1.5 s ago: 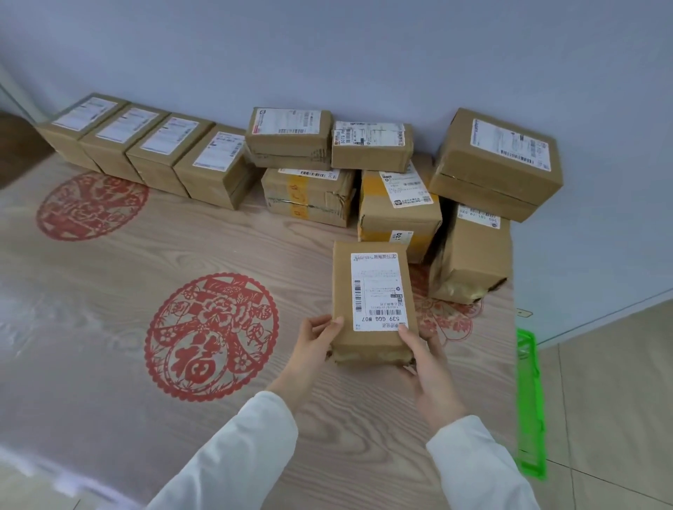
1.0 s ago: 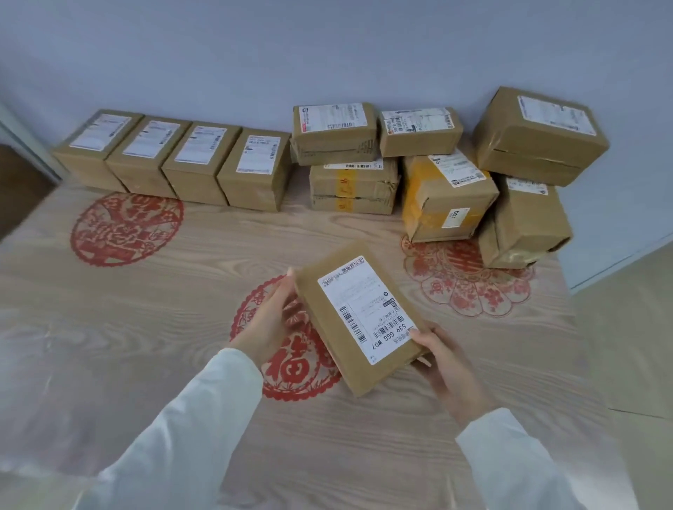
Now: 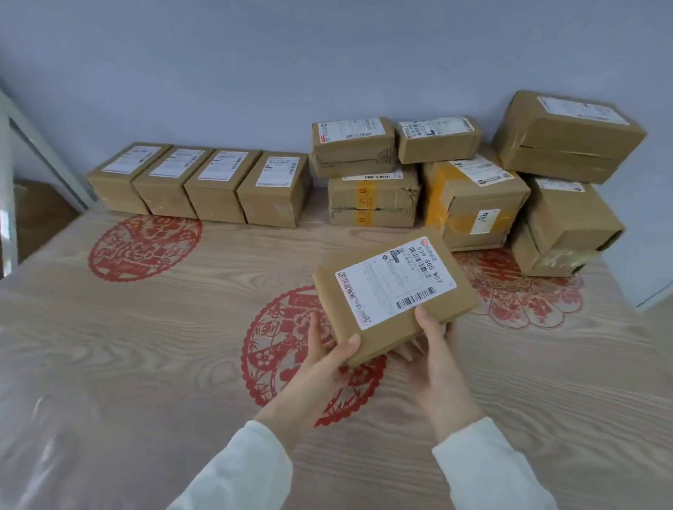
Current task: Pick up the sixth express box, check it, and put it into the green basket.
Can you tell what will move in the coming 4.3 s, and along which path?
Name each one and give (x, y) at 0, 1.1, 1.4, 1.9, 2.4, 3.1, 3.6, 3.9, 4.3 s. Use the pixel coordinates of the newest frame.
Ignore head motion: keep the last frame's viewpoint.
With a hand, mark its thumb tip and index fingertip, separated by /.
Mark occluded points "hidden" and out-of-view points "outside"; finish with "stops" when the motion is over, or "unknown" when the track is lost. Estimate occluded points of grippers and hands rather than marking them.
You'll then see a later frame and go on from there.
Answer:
brown cardboard box with white shipping label and torn taped seams: (395, 297) (358, 356) (349, 358) (338, 353) (332, 363) (343, 376) (342, 388) (338, 383) (349, 399)
left hand: (360, 338)/(318, 306) (334, 405)/(324, 365) (331, 404)/(311, 341) (330, 398)/(304, 348) (326, 401)/(296, 360) (327, 402)/(301, 376) (312, 426)/(307, 388) (316, 435)/(322, 361) (330, 433)/(324, 372)
right hand: (403, 305)/(421, 291) (362, 402)/(405, 345) (356, 416)/(390, 351) (345, 407)/(381, 360) (350, 404)/(379, 366) (345, 421)/(386, 379) (345, 418)/(385, 390) (354, 444)/(384, 383) (366, 437)/(382, 373)

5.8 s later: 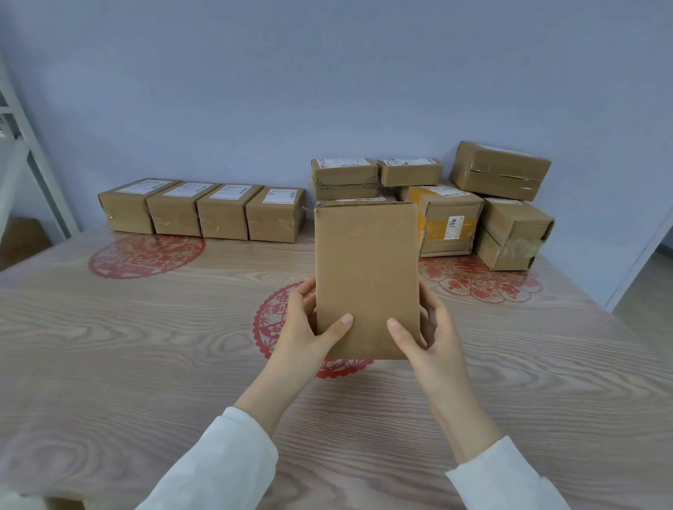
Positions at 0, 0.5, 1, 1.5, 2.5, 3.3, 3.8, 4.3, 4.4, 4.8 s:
brown cardboard box with white shipping label and torn taped seams: (367, 281) (375, 283) (377, 284) (380, 281) (380, 278) (382, 296) (376, 295) stops
left hand: (350, 315)/(321, 277) (359, 317)/(332, 282) (357, 302)/(333, 278) (358, 295)/(338, 281) (353, 297)/(341, 293) (361, 313)/(344, 274) (357, 313)/(334, 267) (380, 332)/(347, 289) (380, 324)/(345, 285) (377, 321)/(335, 271)
right hand: (385, 322)/(414, 282) (393, 312)/(416, 277) (387, 315)/(407, 287) (387, 307)/(412, 287) (401, 308)/(411, 292) (410, 311)/(407, 284) (393, 324)/(416, 270) (408, 312)/(418, 285) (402, 317)/(410, 294) (379, 325)/(404, 291)

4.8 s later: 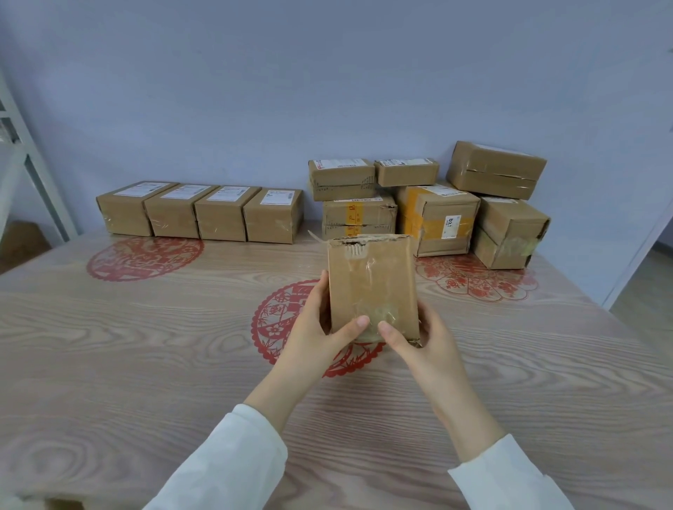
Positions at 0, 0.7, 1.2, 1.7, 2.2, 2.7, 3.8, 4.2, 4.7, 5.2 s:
brown cardboard box with white shipping label and torn taped seams: (372, 290) (378, 293) (379, 284) (381, 272) (375, 281) (374, 289) (391, 293) (390, 290) (387, 288) (385, 284)
left hand: (373, 320)/(332, 271) (365, 323)/(338, 272) (372, 325)/(340, 269) (383, 323)/(339, 270) (369, 316)/(334, 273) (367, 310)/(334, 270) (379, 303)/(344, 268) (380, 303)/(344, 268) (379, 306)/(347, 270) (378, 292)/(351, 277)
right hand: (376, 324)/(400, 290) (382, 322)/(397, 308) (385, 317)/(402, 308) (384, 319)/(399, 311) (382, 325)/(396, 291) (379, 322)/(397, 291) (401, 305)/(411, 287) (398, 306)/(411, 293) (394, 308)/(411, 271) (393, 314)/(412, 278)

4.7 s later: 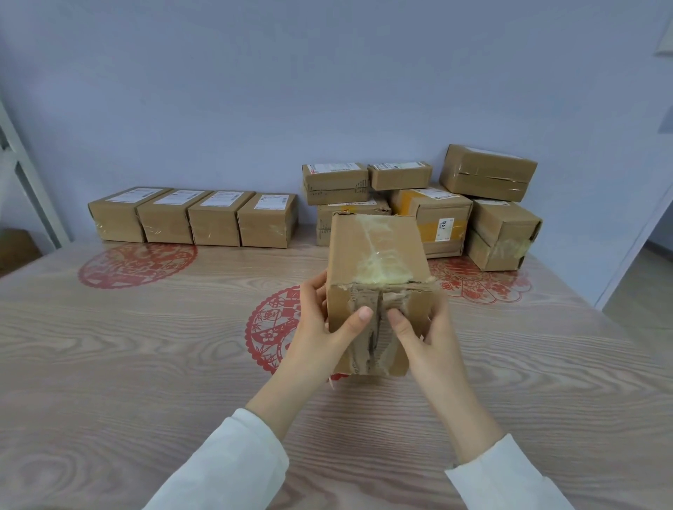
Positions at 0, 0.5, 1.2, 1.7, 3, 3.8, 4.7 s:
brown cardboard box with white shipping label and torn taped seams: (380, 292) (377, 288) (385, 286) (379, 303) (383, 285) (376, 275) (381, 294)
left hand: (371, 310)/(339, 275) (370, 297)/(343, 282) (377, 323)/(342, 261) (376, 313)/(340, 266) (375, 317)/(346, 273) (379, 327)/(339, 262) (369, 305)/(339, 274)
right hand: (386, 313)/(403, 274) (386, 318)/(404, 282) (390, 311)/(417, 265) (384, 317)/(414, 269) (390, 316)/(417, 288) (381, 320)/(414, 265) (379, 311)/(412, 275)

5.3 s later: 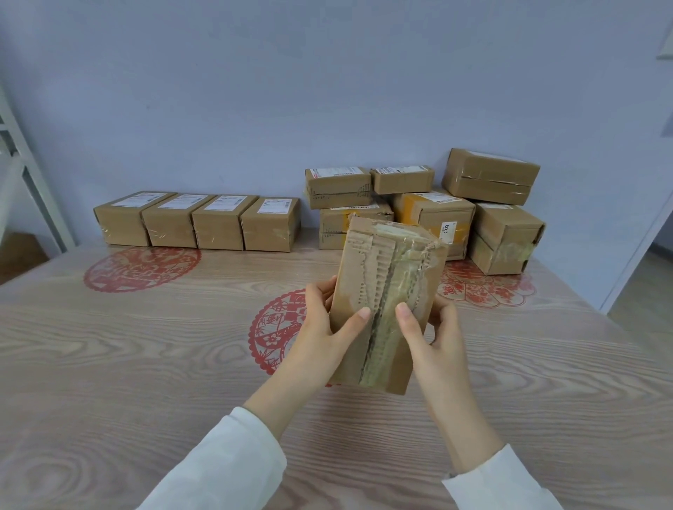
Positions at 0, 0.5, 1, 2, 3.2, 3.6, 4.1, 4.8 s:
brown cardboard box with white shipping label and torn taped seams: (386, 303) (381, 299) (379, 306) (380, 318) (381, 301) (382, 319) (378, 321) (377, 292)
left hand: (372, 307)/(343, 280) (370, 310)/(341, 274) (367, 310)/(343, 275) (370, 304)/(351, 276) (321, 302)/(306, 277) (327, 304)/(313, 285) (322, 303)/(318, 284) (332, 263)/(309, 259)
right hand: (398, 309)/(409, 293) (394, 309)/(405, 299) (390, 314)/(441, 262) (391, 305)/(421, 263) (451, 299)/(442, 317) (442, 304)/(450, 337) (432, 302)/(438, 333) (408, 254)/(428, 235)

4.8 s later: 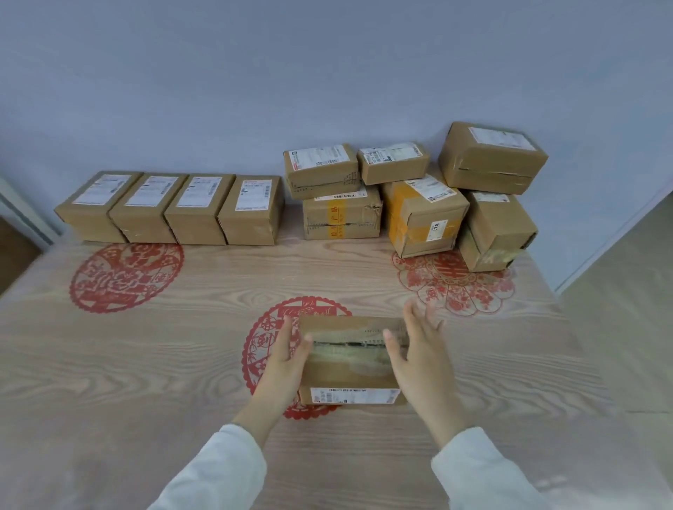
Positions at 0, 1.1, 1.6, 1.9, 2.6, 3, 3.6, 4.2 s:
brown cardboard box with white shipping label and torn taped seams: (355, 360) (356, 354) (356, 355) (351, 357) (349, 370) (355, 391) stops
left hand: (312, 331)/(291, 309) (317, 332)/(300, 319) (317, 332)/(303, 318) (311, 335)/(291, 319) (307, 353)/(297, 332) (313, 364)/(307, 357) (313, 368)/(305, 352) (313, 365)/(299, 350)
right hand: (386, 324)/(410, 290) (336, 330)/(358, 306) (339, 331)/(358, 311) (351, 327)/(384, 285) (381, 353)/(396, 343) (389, 352)/(396, 379) (336, 367)/(356, 344) (327, 370)/(356, 328)

